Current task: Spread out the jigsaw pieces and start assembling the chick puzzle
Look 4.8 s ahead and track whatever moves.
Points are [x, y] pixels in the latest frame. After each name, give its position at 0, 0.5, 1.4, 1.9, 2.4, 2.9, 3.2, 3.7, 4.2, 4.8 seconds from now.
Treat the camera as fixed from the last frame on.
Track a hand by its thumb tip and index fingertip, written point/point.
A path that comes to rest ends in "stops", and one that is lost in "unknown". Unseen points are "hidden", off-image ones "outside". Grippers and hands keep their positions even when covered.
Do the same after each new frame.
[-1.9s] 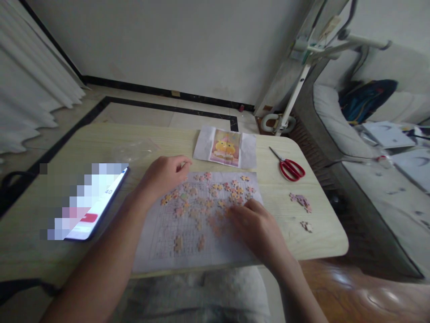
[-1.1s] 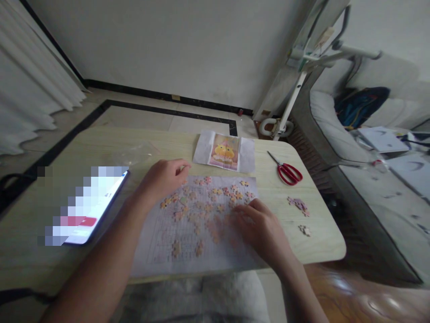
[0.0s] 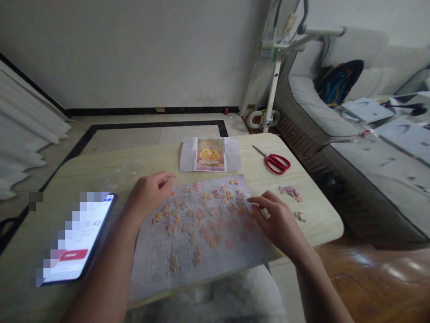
left hand: [173, 180]/[174, 178] [173, 179]/[174, 178] [166, 177]/[170, 176] [164, 176]/[169, 175] [163, 177]/[169, 177] [166, 182]/[171, 182] [172, 190]/[172, 191] [173, 190]/[173, 191] [173, 187]/[173, 191] [184, 189]/[187, 183]
right hand: [253, 208]/[245, 204] [253, 244]/[245, 241] [237, 244]/[233, 246] [234, 247]/[230, 246] [233, 246]/[228, 245] [242, 243]/[236, 239] [244, 242]/[239, 239] [251, 242]/[246, 249] [257, 228]/[249, 227] [239, 194]/[234, 191]

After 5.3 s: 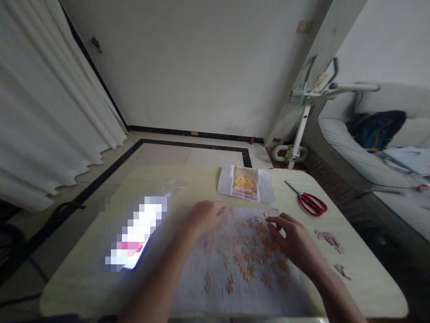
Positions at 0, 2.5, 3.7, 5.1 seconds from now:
left hand: [228, 212]/[227, 209] outside [212, 215]/[212, 206] [222, 226]/[217, 227]

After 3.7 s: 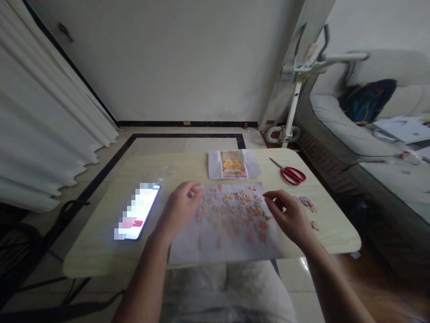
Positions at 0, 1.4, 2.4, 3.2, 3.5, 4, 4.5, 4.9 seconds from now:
small pink-purple jigsaw piece: hidden hidden hidden [239, 174] [240, 173] [243, 172] [254, 165] [248, 168]
left hand: [199, 190]/[199, 184] [211, 200]/[208, 202] [209, 202]/[211, 203] [213, 187]/[215, 185] [214, 189]/[216, 185] [215, 189]/[216, 190] stops
right hand: [268, 200]/[264, 199] [237, 181]/[234, 183] [223, 206]/[223, 211] [242, 178]/[239, 178] [243, 176]/[240, 176] [247, 172]/[246, 175] [256, 168]/[253, 168] [250, 171]/[247, 172]

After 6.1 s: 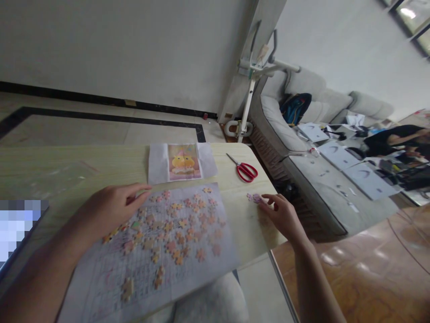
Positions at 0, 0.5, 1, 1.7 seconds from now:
small pink-purple jigsaw piece: [259, 199] [262, 203] [269, 199] [268, 199]
right hand: [259, 202]/[260, 198] [263, 206]/[264, 200] [269, 201]/[269, 199] [266, 224]/[264, 218]

